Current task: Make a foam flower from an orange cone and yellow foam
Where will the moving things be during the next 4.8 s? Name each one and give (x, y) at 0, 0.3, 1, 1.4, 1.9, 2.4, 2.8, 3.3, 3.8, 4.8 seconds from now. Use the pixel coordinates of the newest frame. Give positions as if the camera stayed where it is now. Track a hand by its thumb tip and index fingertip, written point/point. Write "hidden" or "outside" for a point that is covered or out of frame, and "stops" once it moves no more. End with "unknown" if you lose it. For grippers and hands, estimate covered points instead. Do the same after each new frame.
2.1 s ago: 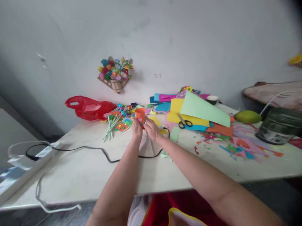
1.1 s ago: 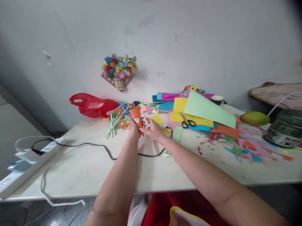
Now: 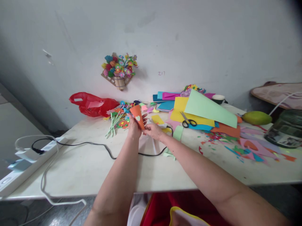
white hot glue gun: (148, 123) (148, 123) (148, 123) (148, 123) (148, 123) (148, 123) (148, 123) (148, 123) (152, 126) (157, 113)
left hand: (128, 114)/(141, 113) (130, 113)/(136, 115) (136, 115)/(136, 119) (135, 115)/(136, 119) (135, 115)/(143, 113) (136, 115)/(145, 114) (132, 115)/(141, 116) (134, 114)/(142, 115) unknown
right hand: (143, 131)/(144, 134) (144, 129)/(143, 131) (146, 126)/(147, 126) (148, 126)/(150, 124) (149, 126)/(150, 125) (148, 126)/(149, 125) (147, 125)/(149, 125) (159, 129)/(157, 123) (158, 128)/(156, 124) (152, 119)/(154, 118)

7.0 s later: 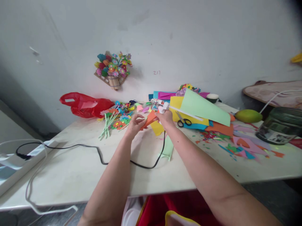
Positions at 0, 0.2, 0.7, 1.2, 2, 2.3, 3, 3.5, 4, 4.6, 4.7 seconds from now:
orange foam cone: (150, 119) (149, 119) (142, 118) (139, 120) (139, 121) (139, 121) (139, 120) (143, 116) (147, 118) stops
white hot glue gun: (159, 105) (160, 106) (154, 109) (152, 112) (152, 112) (152, 112) (153, 110) (164, 103) (159, 105) stops
left hand: (148, 120)/(143, 119) (147, 120)/(144, 120) (141, 118)/(138, 119) (139, 118)/(137, 118) (139, 118)/(136, 118) (139, 118)/(136, 118) (139, 117)/(136, 118) (141, 118)/(137, 119) (145, 119)/(140, 117) stops
right hand: (155, 113)/(157, 111) (154, 112)/(156, 111) (148, 115)/(151, 116) (148, 119)/(151, 118) (148, 120)/(151, 118) (149, 120)/(151, 118) (148, 118)/(152, 118) (156, 108)/(157, 108) (153, 112)/(155, 111) stops

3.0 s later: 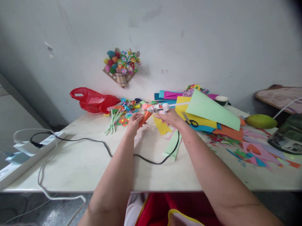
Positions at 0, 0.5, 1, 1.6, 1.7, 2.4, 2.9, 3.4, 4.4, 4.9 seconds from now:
orange foam cone: (145, 117) (149, 114) (153, 116) (152, 117) (153, 117) (150, 119) (150, 120) (140, 114) (148, 121) (149, 123)
white hot glue gun: (160, 109) (172, 102) (167, 103) (166, 104) (166, 103) (164, 105) (165, 105) (166, 106) (151, 130) (151, 130)
left hand: (145, 115)/(142, 116) (147, 115)/(142, 116) (151, 117)/(146, 115) (152, 118)/(148, 115) (152, 119)/(148, 115) (153, 119)/(150, 114) (143, 112)/(148, 115) (132, 110)/(143, 118) (141, 113)/(147, 126) (144, 114)/(150, 129)
right hand: (154, 116)/(159, 116) (163, 106)/(164, 107) (159, 111)/(162, 109) (159, 112)/(162, 109) (159, 112)/(161, 109) (158, 113)/(160, 112) (158, 113)/(161, 111) (159, 110)/(162, 110) (153, 118)/(155, 102) (151, 124)/(154, 105)

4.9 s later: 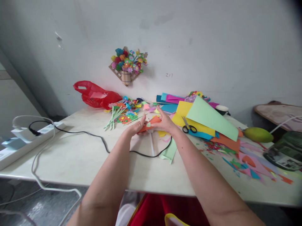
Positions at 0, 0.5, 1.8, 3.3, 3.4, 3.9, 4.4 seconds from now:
orange foam cone: (150, 124) (151, 123) (152, 123) (156, 123) stops
left hand: (146, 114)/(150, 130) (152, 115)/(151, 122) (151, 116)/(148, 123) (152, 120)/(149, 120) stops
right hand: (152, 125)/(156, 106) (152, 124)/(155, 106) (153, 122)/(152, 110) (156, 120)/(157, 108) stops

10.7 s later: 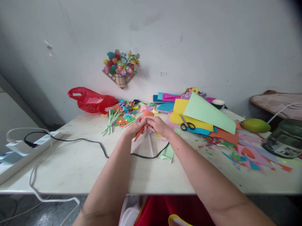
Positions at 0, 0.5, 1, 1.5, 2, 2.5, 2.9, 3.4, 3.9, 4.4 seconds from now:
orange foam cone: (144, 122) (142, 119) (139, 117) (140, 118) (139, 120) (142, 121) (142, 121) (139, 118) (142, 121) (142, 122)
left hand: (147, 118)/(148, 123) (146, 117)/(145, 116) (146, 114)/(141, 113) (147, 115)/(142, 114) (143, 113)/(142, 117) (144, 116)/(145, 122) (146, 116)/(144, 119) (137, 111)/(142, 119) (135, 111)/(146, 124) (142, 114)/(144, 124)
right hand: (145, 119)/(138, 120) (146, 120)/(142, 119) (147, 119)/(144, 119) (148, 119)/(145, 121) (148, 115)/(147, 116) (146, 117)/(145, 117) (147, 119)/(145, 122) (144, 118)/(144, 122) (146, 115)/(147, 122) (143, 119)/(139, 120)

